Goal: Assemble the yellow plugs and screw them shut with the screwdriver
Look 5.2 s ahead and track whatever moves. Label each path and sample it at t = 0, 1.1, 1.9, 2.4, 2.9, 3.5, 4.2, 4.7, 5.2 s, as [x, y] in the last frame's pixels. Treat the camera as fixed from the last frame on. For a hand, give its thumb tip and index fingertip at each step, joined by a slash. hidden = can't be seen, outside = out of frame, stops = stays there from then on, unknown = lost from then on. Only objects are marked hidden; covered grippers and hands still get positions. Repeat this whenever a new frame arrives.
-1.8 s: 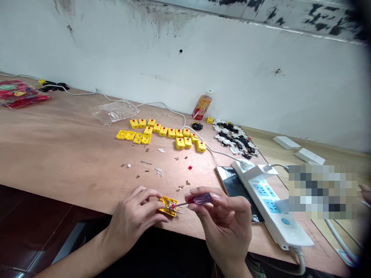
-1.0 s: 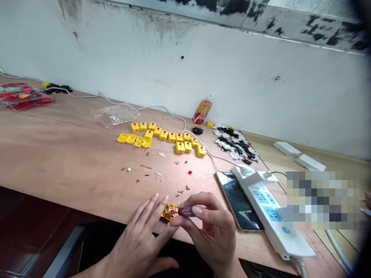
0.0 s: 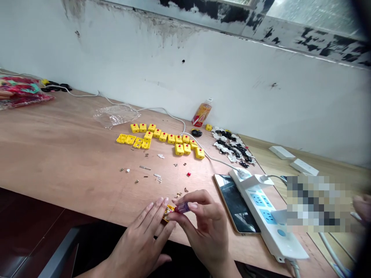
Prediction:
left hand: [170, 261]/[175, 219] [172, 255]/[176, 218] [171, 257]/[178, 216] [173, 255]/[175, 218] [169, 256]/[175, 218] [169, 253]/[175, 218] [171, 254]/[173, 218] [172, 249]/[174, 217] [171, 249]/[174, 218]
right hand: [178, 216]/[190, 211] [187, 219]/[180, 218] [184, 217]/[195, 211] [181, 219]/[184, 209] [180, 218]/[192, 212] [180, 218]/[191, 212] [183, 217]/[189, 211] [180, 218]/[194, 212] [179, 215]/[186, 210]

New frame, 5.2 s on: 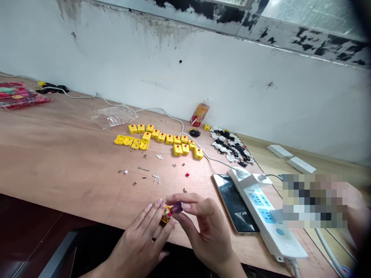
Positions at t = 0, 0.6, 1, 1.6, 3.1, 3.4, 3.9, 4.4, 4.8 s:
screwdriver with purple and red handle: [176, 208] [181, 210] [189, 209] hidden [209, 208] stops
yellow plug body with metal pins: [166, 215] [168, 215] [171, 218] [170, 218] [174, 226] [166, 215] stops
yellow plug cover: [136, 142] [136, 142] [136, 142] [136, 142] [168, 225] [174, 221] [173, 215] [175, 227] [175, 227]
left hand: [170, 250]/[172, 219] [170, 250]/[173, 220] [168, 248]/[171, 217] [157, 242]/[168, 210] [146, 219]/[164, 220] [156, 219]/[167, 206] [166, 225]/[172, 202] [167, 215]/[173, 204] [160, 220]/[174, 199]
right hand: [177, 216]/[184, 210] [177, 216]/[188, 211] [195, 214]/[206, 210] [207, 210]/[190, 202] [175, 249]/[175, 208] [176, 230]/[174, 214] [166, 217]/[175, 217] [179, 212]/[177, 209] [180, 229]/[172, 219]

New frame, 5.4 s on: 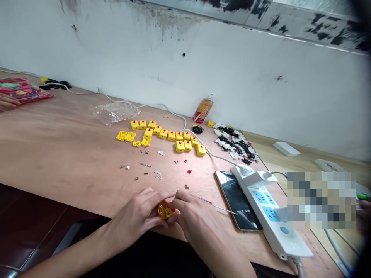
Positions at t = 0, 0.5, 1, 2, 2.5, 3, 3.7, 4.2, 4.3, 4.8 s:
screwdriver with purple and red handle: [210, 203] [199, 198] [224, 198] [223, 199] [225, 201] [234, 199] [214, 202] [193, 195] [193, 195] [186, 193]
left hand: [163, 220]/[175, 196] [168, 223]/[174, 205] [138, 148]/[142, 153] [157, 150]/[159, 153] [173, 157]/[174, 161] [176, 197]/[175, 188] [178, 204]/[177, 202] [175, 221]/[178, 203] [175, 220]/[178, 204] [174, 218]/[175, 204]
right hand: [178, 213]/[167, 211] [207, 203]/[196, 192] [223, 199]/[227, 189] [222, 203]/[227, 194] [223, 203]/[228, 196] [236, 199]/[267, 194] [218, 206]/[239, 202] [197, 199]/[201, 188] [195, 201]/[200, 189] [183, 198]/[187, 188]

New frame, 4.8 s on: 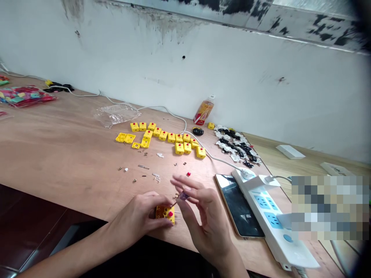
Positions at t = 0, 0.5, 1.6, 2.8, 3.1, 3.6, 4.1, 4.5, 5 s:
screwdriver with purple and red handle: [181, 197] [178, 198] [180, 197] [187, 197] [185, 201] [180, 199] [184, 198] [186, 196] [187, 151]
right hand: [179, 203]/[183, 192] [172, 203]/[177, 190] [178, 204]/[184, 194] [183, 201]/[194, 196] [178, 205]/[187, 200] [179, 202]/[179, 195] [180, 199]/[185, 191] [182, 198]/[192, 192] [182, 150]/[192, 148]

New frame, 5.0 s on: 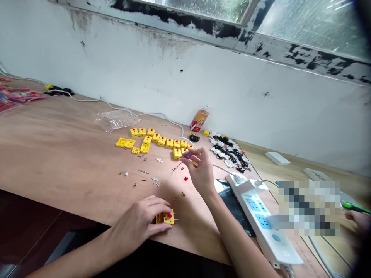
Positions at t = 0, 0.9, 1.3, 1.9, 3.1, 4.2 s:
screwdriver with purple and red handle: [185, 158] [188, 193] [190, 201] [188, 212] [183, 213] [186, 215]
left hand: [170, 225]/[174, 216] [164, 201]/[168, 203] [170, 218]/[173, 203] [169, 229]/[179, 210] [169, 228]/[177, 214] [169, 227]/[177, 211]
right hand: [181, 156]/[190, 154] [188, 194]/[203, 189] [193, 204]/[209, 196] [190, 221]/[197, 206] [181, 217]/[189, 211] [188, 218]/[194, 214]

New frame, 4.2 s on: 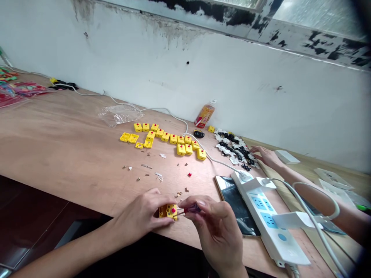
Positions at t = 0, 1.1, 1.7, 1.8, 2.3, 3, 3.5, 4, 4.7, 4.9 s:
screwdriver with purple and red handle: [191, 210] [189, 212] [212, 192] [211, 193] [210, 190] [210, 190] [210, 190] [209, 188] [156, 136] [149, 135]
left hand: [172, 222]/[180, 206] [172, 224]/[179, 208] [173, 218]/[178, 202] [164, 196]/[167, 190] [129, 151]/[133, 154] [147, 160]/[148, 165] [167, 157]/[166, 156] [149, 154]/[153, 158] [135, 191]/[140, 191] [135, 191]/[140, 192]
right hand: [192, 214]/[199, 210] [188, 215]/[194, 211] [209, 188]/[207, 183] [208, 191]/[205, 184] [204, 199]/[198, 189] [202, 200]/[195, 194] [202, 200]/[194, 194] [208, 185]/[201, 177] [154, 134]/[156, 129] [149, 134]/[152, 129]

